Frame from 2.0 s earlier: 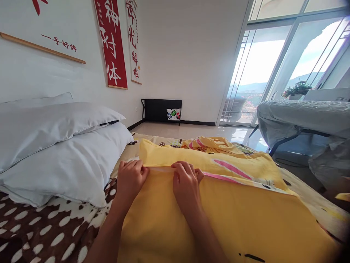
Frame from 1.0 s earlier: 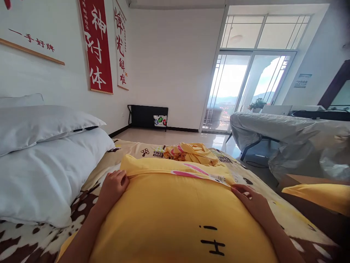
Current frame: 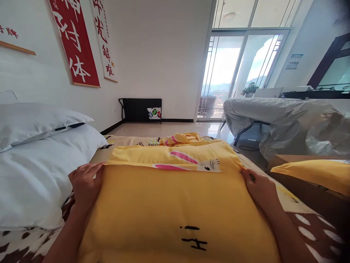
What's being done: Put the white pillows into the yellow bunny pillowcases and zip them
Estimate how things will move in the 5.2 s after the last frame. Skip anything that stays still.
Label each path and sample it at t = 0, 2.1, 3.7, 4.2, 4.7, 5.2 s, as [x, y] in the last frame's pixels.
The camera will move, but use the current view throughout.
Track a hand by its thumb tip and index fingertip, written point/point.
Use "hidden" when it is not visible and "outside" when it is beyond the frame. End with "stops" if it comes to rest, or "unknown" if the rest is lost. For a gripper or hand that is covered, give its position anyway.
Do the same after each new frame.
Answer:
pillow in yellow bunny pillowcase: [175, 205] [172, 211] [171, 216] [173, 217] [175, 218] [175, 209]
left hand: [103, 166]/[106, 164] [85, 187]/[82, 190] [113, 189]/[111, 186] unknown
right hand: [241, 170]/[240, 172] [286, 210]/[297, 216] [238, 183]/[235, 184] unknown

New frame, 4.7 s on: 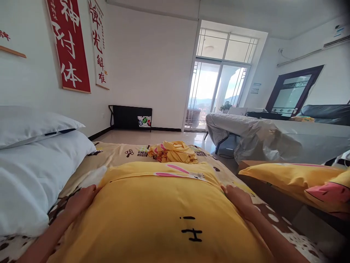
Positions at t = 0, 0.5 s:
pillow in yellow bunny pillowcase: [161, 216] [162, 205]
left hand: [97, 193]/[95, 196] [154, 158]/[155, 158]
right hand: [222, 187]/[225, 194] [160, 162]/[159, 158]

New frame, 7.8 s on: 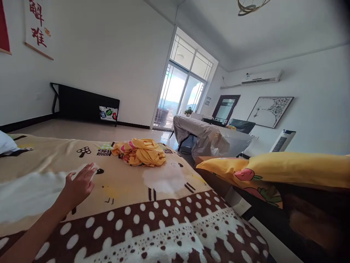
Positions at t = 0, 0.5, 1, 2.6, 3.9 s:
empty yellow bunny pillowcase: hidden hidden [133, 149] [101, 193] [65, 186]
left hand: [90, 177]/[96, 169] [92, 196]/[100, 191] [92, 195]/[100, 191] [87, 168]/[88, 177] outside

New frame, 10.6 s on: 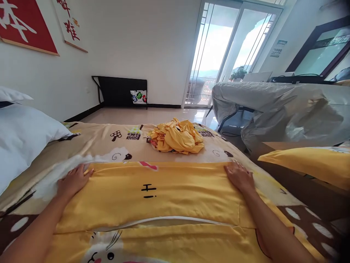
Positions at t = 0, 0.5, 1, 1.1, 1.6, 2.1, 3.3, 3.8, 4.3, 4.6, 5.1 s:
empty yellow bunny pillowcase: [161, 216] [160, 208] [160, 206] [160, 207] [160, 207] [161, 207] [164, 216] [162, 214] [162, 216] [160, 219] [160, 225]
left hand: [93, 167]/[86, 166] [92, 162]/[90, 164] [94, 162]/[91, 162] [92, 162]/[89, 161] [90, 162]/[88, 160] [101, 162]/[99, 158] [89, 191]/[91, 179] [142, 180]/[142, 171] [110, 179]/[109, 170] [114, 179]/[118, 171] [148, 215]/[154, 196]
right hand: [226, 166]/[232, 162] [234, 162]/[236, 164] [227, 161]/[229, 162] [232, 160]/[233, 160] [234, 160]/[234, 160] [227, 160]/[229, 157] [223, 185]/[222, 174] [161, 184]/[161, 174] [216, 176]/[218, 167] [182, 194]/[180, 180] [168, 256]/[156, 231]

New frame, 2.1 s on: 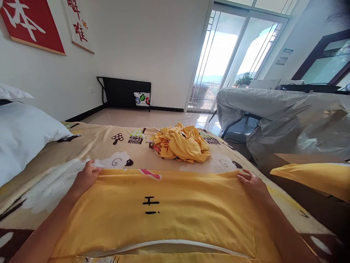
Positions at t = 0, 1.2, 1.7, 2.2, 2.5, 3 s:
empty yellow bunny pillowcase: [164, 225] [167, 235] [165, 233] [165, 235] [163, 241] [164, 252]
left hand: [100, 167]/[99, 164] [86, 200]/[89, 186] [144, 192]/[144, 180] [109, 188]/[109, 177] [114, 189]/[118, 179] [151, 238]/[158, 212]
right hand: [238, 173]/[240, 169] [234, 202]/[232, 189] [166, 198]/[165, 185] [226, 190]/[227, 180] [190, 212]/[186, 194] outside/[160, 261]

